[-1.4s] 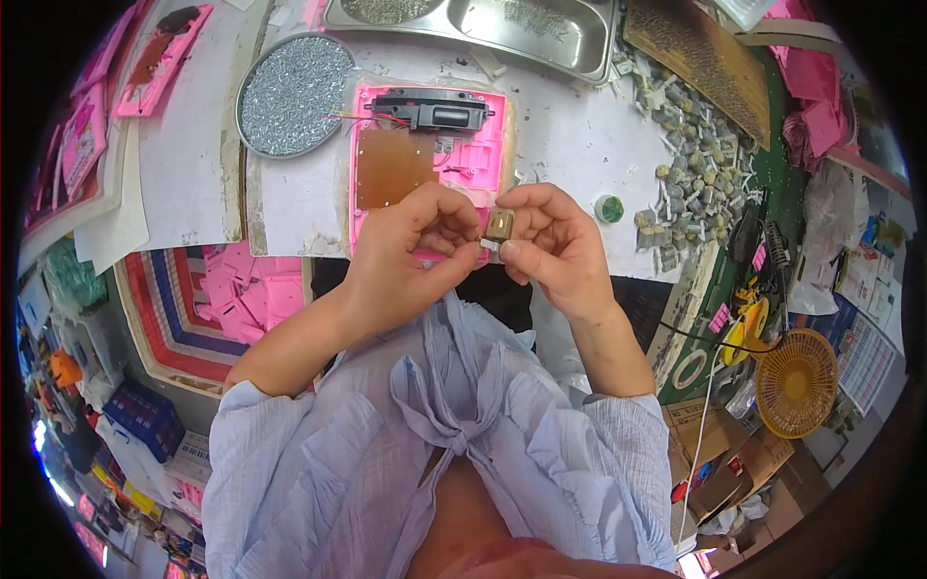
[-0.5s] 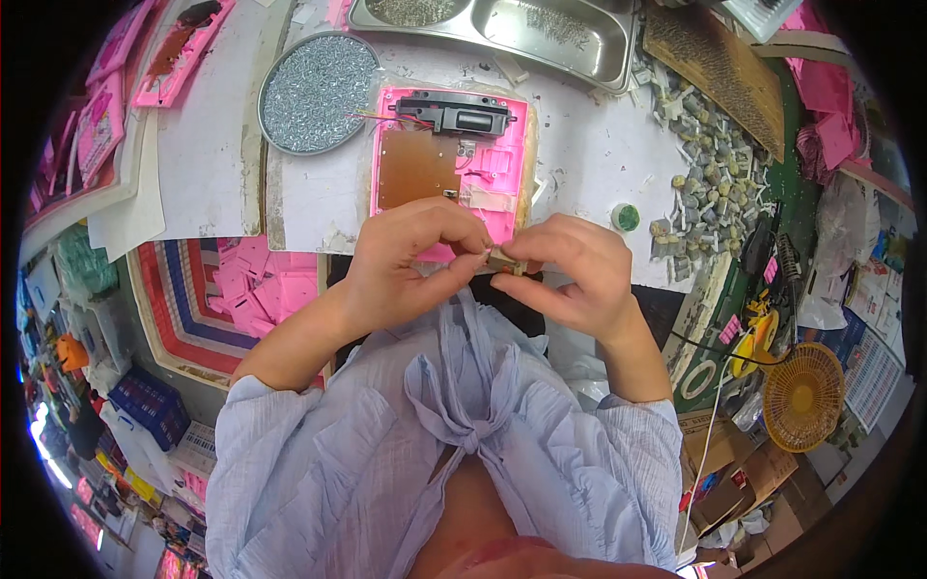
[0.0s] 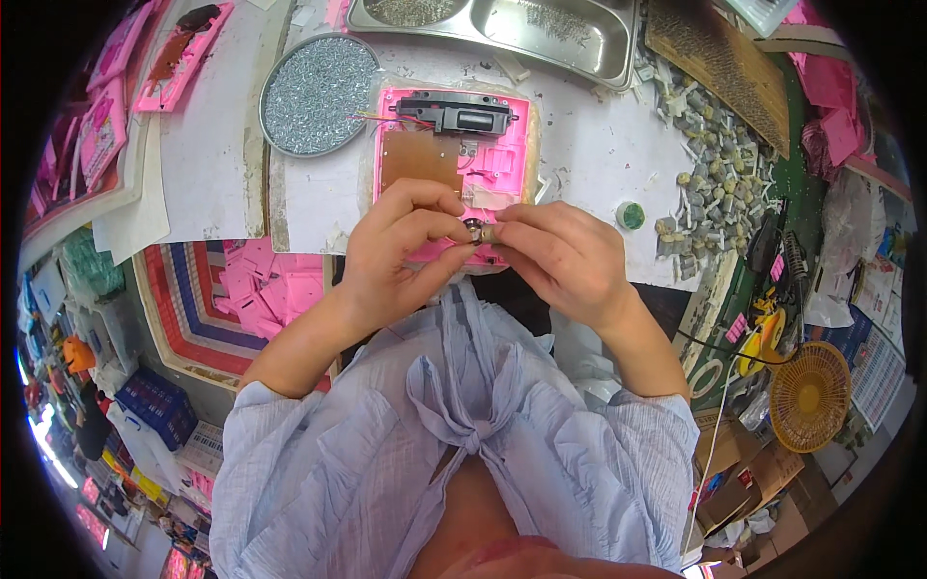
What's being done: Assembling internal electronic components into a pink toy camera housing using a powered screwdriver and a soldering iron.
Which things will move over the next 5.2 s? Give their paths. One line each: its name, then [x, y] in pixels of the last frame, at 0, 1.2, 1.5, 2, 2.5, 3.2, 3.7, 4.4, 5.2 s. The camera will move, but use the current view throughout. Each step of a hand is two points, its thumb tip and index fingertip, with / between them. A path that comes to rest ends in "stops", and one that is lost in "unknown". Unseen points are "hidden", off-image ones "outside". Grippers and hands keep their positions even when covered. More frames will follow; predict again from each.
small metal motor: [487, 233] [461, 178] [455, 165] [496, 163] stops
black soldering iron: [765, 243] [765, 243] [765, 243] [765, 243] [765, 243] [792, 325] [553, 145] [549, 128] [599, 240]
left hand: [455, 247]/[460, 226] [413, 182]/[407, 171] [396, 165]/[397, 134] [478, 162]/[488, 153] [472, 155]/[475, 145] [471, 161]/[476, 146] [462, 171]/[471, 156] [476, 169]/[478, 159] [480, 173]/[487, 161]
right hand: [504, 254]/[504, 229] [447, 163]/[437, 148] [471, 161]/[463, 149] [505, 172]/[503, 161] [760, 269]/[764, 262] [796, 365]/[800, 353] [513, 187]/[524, 140] [506, 161]/[526, 120] [582, 264]/[593, 236]

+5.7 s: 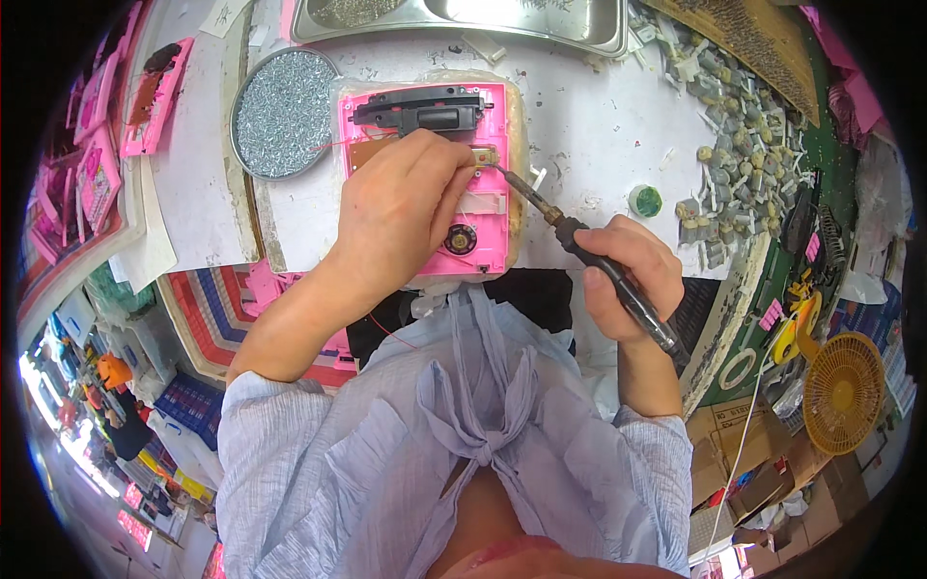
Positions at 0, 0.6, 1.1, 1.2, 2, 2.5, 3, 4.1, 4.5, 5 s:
black soldering iron: [587, 248] [583, 250] [585, 254] [587, 251] [593, 238] [579, 236] [583, 241] [577, 230] [556, 233] [471, 92]
left hand: [463, 173]/[465, 161] [465, 175]/[464, 161] [466, 175]/[464, 162] [464, 174]/[463, 161] [464, 164]/[475, 149] [464, 164]/[473, 152] [464, 165]/[472, 155] [378, 175]/[370, 162] [426, 180]/[433, 164] [428, 148]/[433, 140]
right hand: [583, 264]/[588, 231] [578, 265]/[581, 237] [582, 265]/[578, 242] [584, 264]/[581, 240] [584, 254]/[584, 224] [569, 250]/[566, 226] [577, 254]/[571, 232] [595, 238]/[600, 205] [573, 240]/[579, 203] [452, 143]/[440, 65]

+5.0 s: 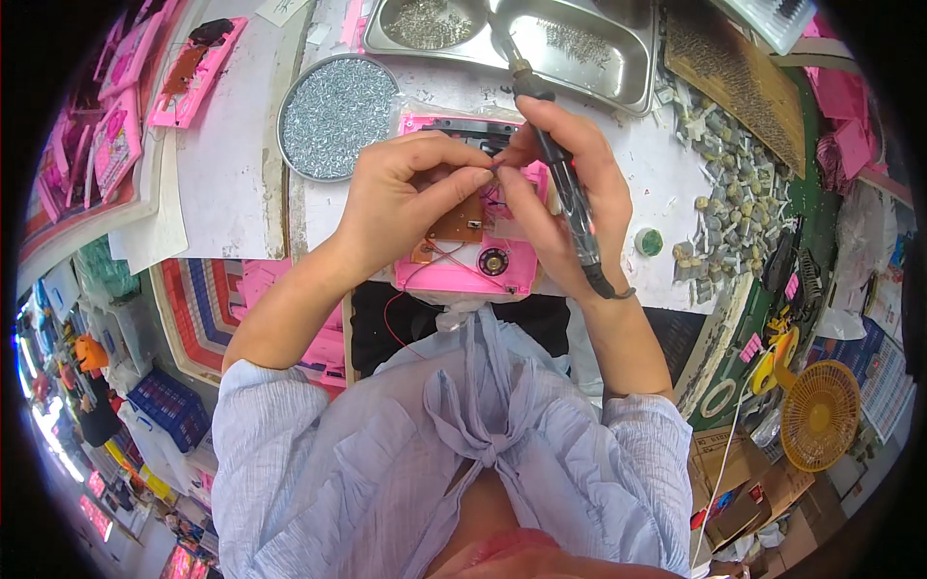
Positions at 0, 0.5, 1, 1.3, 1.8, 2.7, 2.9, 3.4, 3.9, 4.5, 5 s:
black soldering iron: [546, 138] [536, 141] [531, 176] [523, 121] [553, 132] [563, 248] [561, 247] [571, 253] [571, 247] [565, 239] [566, 233]
thin red wire: hidden hidden [467, 169] [450, 154] [476, 169] [469, 168] stops
left hand: [480, 176]/[483, 169] [476, 177]/[475, 169] [465, 170]/[458, 166] [441, 160]/[436, 156] [467, 177]/[458, 167] [462, 172]/[453, 167] stops
right hand: [507, 175]/[519, 108] [501, 175]/[506, 114] [504, 224]/[506, 181] [490, 165]/[498, 112] [519, 174]/[530, 128] [549, 258]/[555, 232] [547, 255]/[551, 230] [557, 261]/[550, 242] [561, 256]/[555, 230] [554, 245]/[548, 222] [555, 243]/[555, 215]

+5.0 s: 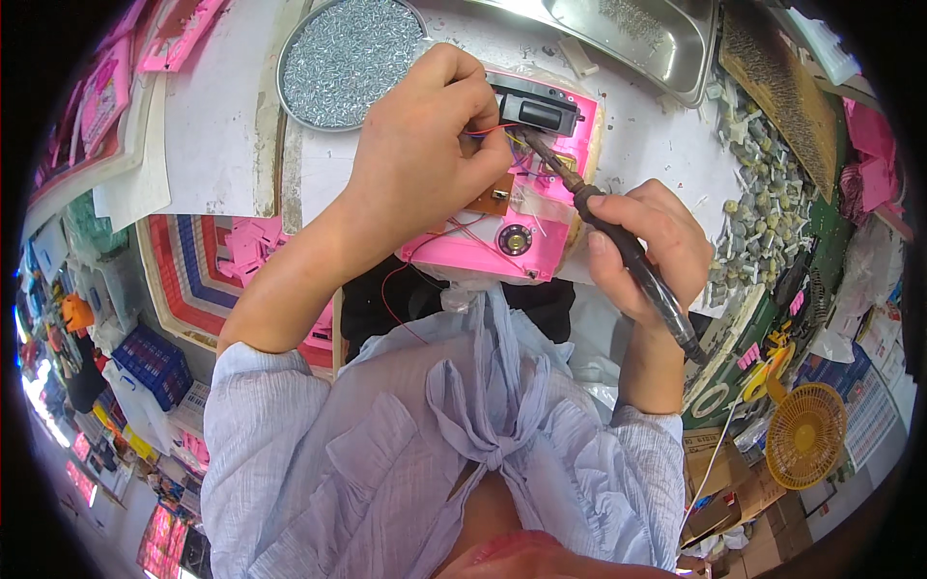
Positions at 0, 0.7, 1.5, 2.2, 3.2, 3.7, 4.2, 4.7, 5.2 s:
black soldering iron: [607, 221] [662, 266] [704, 278] [640, 321] [650, 316] [659, 317] [664, 318] [645, 315] [640, 307]
thin red wire: [498, 127] [496, 126] [479, 125] stops
left hand: [491, 134]/[478, 126] [489, 130]/[476, 122] [532, 202]/[547, 195] [507, 229]/[521, 216] [504, 226]/[520, 217] [493, 228]/[512, 216] [494, 221]/[525, 207] [491, 225]/[515, 217] [493, 224]/[509, 216]
right hand: [590, 230]/[599, 200] [636, 267]/[658, 237] [671, 274]/[697, 250] [612, 320]/[616, 297] [620, 314]/[630, 291] [629, 318]/[638, 293] [631, 317]/[641, 290] [608, 310]/[615, 290] [599, 305]/[606, 285]

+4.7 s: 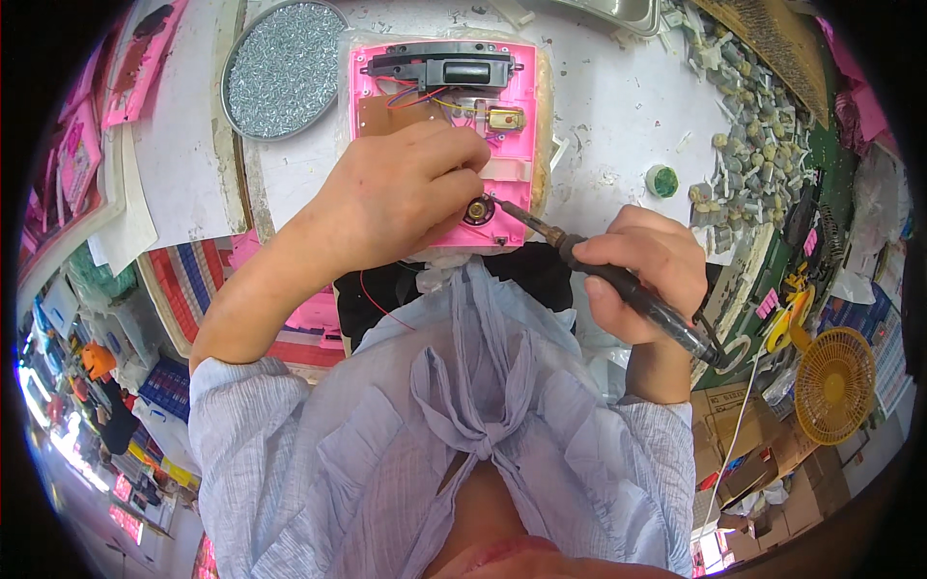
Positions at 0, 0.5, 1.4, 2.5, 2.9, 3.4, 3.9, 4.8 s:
small metal motor: [505, 119] [505, 119] [505, 119] [505, 119] [505, 119] [505, 119] [504, 119] [525, 120]
black soldering iron: [597, 265] [589, 257] [595, 244] [808, 361] [835, 287] [808, 222] stops
left hand: [454, 198]/[474, 185] [456, 197]/[467, 185] [454, 203]/[463, 187] [412, 189]/[440, 169] [417, 181]/[444, 167] [437, 154]/[456, 132] [462, 143]/[480, 120] [483, 149]/[481, 130]
right hand: [591, 268]/[590, 244] [580, 265]/[578, 241] [583, 253]/[582, 219] [808, 359]/[816, 350] [840, 270]/[835, 271] [588, 179]/[594, 166] [516, 120]/[543, 123] [538, 124]/[555, 129]

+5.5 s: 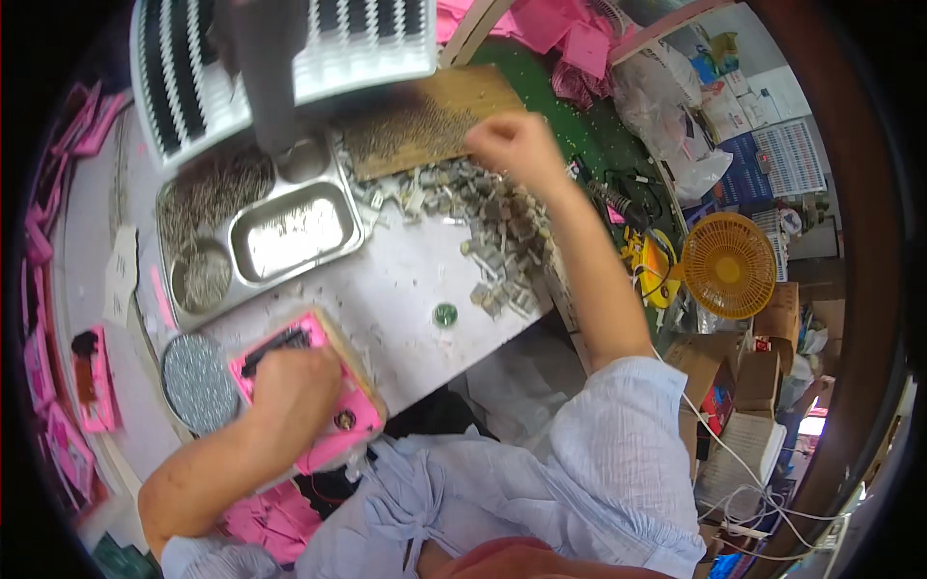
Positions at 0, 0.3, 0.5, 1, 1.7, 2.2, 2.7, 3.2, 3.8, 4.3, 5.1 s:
pink plastic back cover: hidden hidden hidden hidden [582, 54] [537, 68] [585, 62] [588, 150] [289, 350] [305, 387] [300, 395]
left hand: [313, 384]/[310, 381] [313, 397]/[306, 389] [313, 404]/[307, 397] [318, 404]/[305, 395] [313, 400]/[307, 383] [321, 387]/[311, 381] [310, 385]/[302, 378] [327, 383]/[331, 354] [277, 414]/[221, 362] [296, 427]/[248, 386] [201, 401]/[196, 400]
right hand: [458, 141]/[458, 140] [514, 64]/[513, 57] [474, 33]/[476, 17] [454, 16]/outside [541, 94]/[556, 79] [534, 84]/[549, 58] [600, 70]/[607, 75] [632, 225]/[607, 195] [352, 366]/[349, 300] [352, 400]/[334, 346] [330, 394]/[342, 366]

